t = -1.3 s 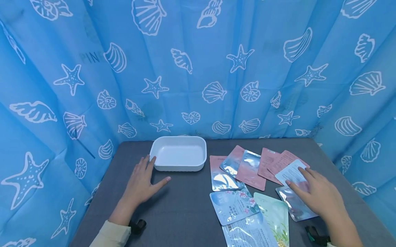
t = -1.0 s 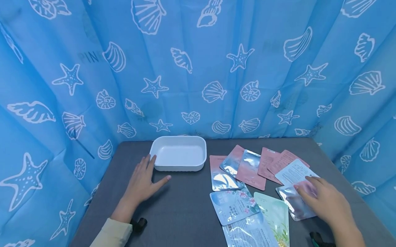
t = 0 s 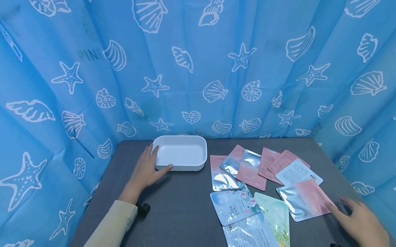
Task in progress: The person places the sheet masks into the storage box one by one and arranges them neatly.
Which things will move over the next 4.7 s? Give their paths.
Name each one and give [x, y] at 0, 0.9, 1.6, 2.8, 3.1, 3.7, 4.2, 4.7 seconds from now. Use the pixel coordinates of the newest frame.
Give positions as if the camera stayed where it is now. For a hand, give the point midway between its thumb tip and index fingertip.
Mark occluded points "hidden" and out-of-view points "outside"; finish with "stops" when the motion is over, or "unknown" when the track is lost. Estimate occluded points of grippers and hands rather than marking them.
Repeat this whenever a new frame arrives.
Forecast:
right hand: [342, 208] [335, 209] [329, 207] [325, 202] [324, 200] [323, 198] [323, 197] [324, 195]

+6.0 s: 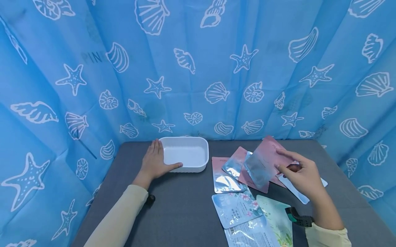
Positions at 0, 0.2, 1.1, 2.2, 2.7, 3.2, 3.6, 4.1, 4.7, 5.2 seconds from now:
pink and silver gradient sheet mask packet: [267, 161] [249, 159] [222, 147] [198, 153] [198, 153] [191, 154] [189, 155] stops
right hand: [281, 158] [266, 154] [234, 143] [223, 154] [218, 156] [211, 159] [209, 160] [214, 161] [241, 164] [265, 164]

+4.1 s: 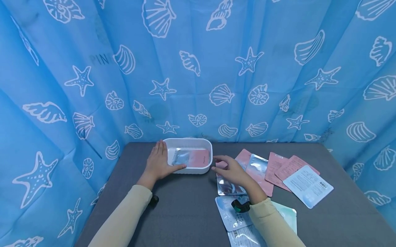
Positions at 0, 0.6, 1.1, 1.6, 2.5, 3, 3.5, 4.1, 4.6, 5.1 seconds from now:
right hand: [217, 163] [246, 166] [270, 167] [305, 169] [341, 183] [339, 186] [335, 185] [330, 185] [326, 187] [325, 188]

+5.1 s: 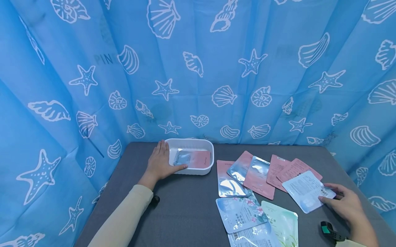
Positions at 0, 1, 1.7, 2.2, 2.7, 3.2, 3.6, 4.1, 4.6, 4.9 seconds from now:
pale blue sheet mask packet: [308, 191] [303, 189] [292, 182] [287, 175] [272, 164] [248, 156] [231, 153] [227, 149] [221, 147] [217, 152]
right hand: [327, 192] [326, 183] [313, 175] [305, 167] [289, 155] [263, 147] [246, 144] [240, 139] [233, 140] [231, 144]

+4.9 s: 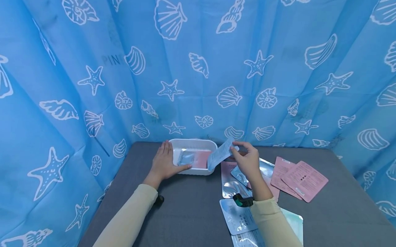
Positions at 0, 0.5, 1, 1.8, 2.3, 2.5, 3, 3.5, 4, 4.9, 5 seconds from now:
pale blue sheet mask packet: [222, 153] [199, 155] [195, 158] stops
right hand: [235, 146] [223, 159] [227, 165] [259, 171] [293, 170] [307, 171] [321, 173] [319, 176] [317, 178] stops

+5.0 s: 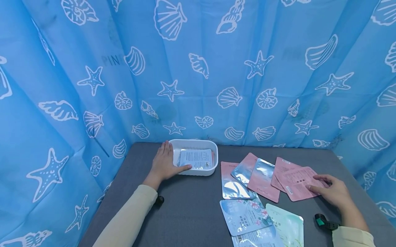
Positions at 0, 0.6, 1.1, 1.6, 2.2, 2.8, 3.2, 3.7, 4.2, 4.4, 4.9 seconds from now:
pink sheet mask packet with printed text: [299, 183] [298, 183] [290, 180] [282, 172] [257, 158] [233, 155] [225, 154] [202, 157] [195, 158] stops
right hand: [317, 179] [314, 178] [304, 175] [296, 167] [273, 154] [247, 150] [240, 147] [232, 151] [226, 157] [229, 159] [251, 161]

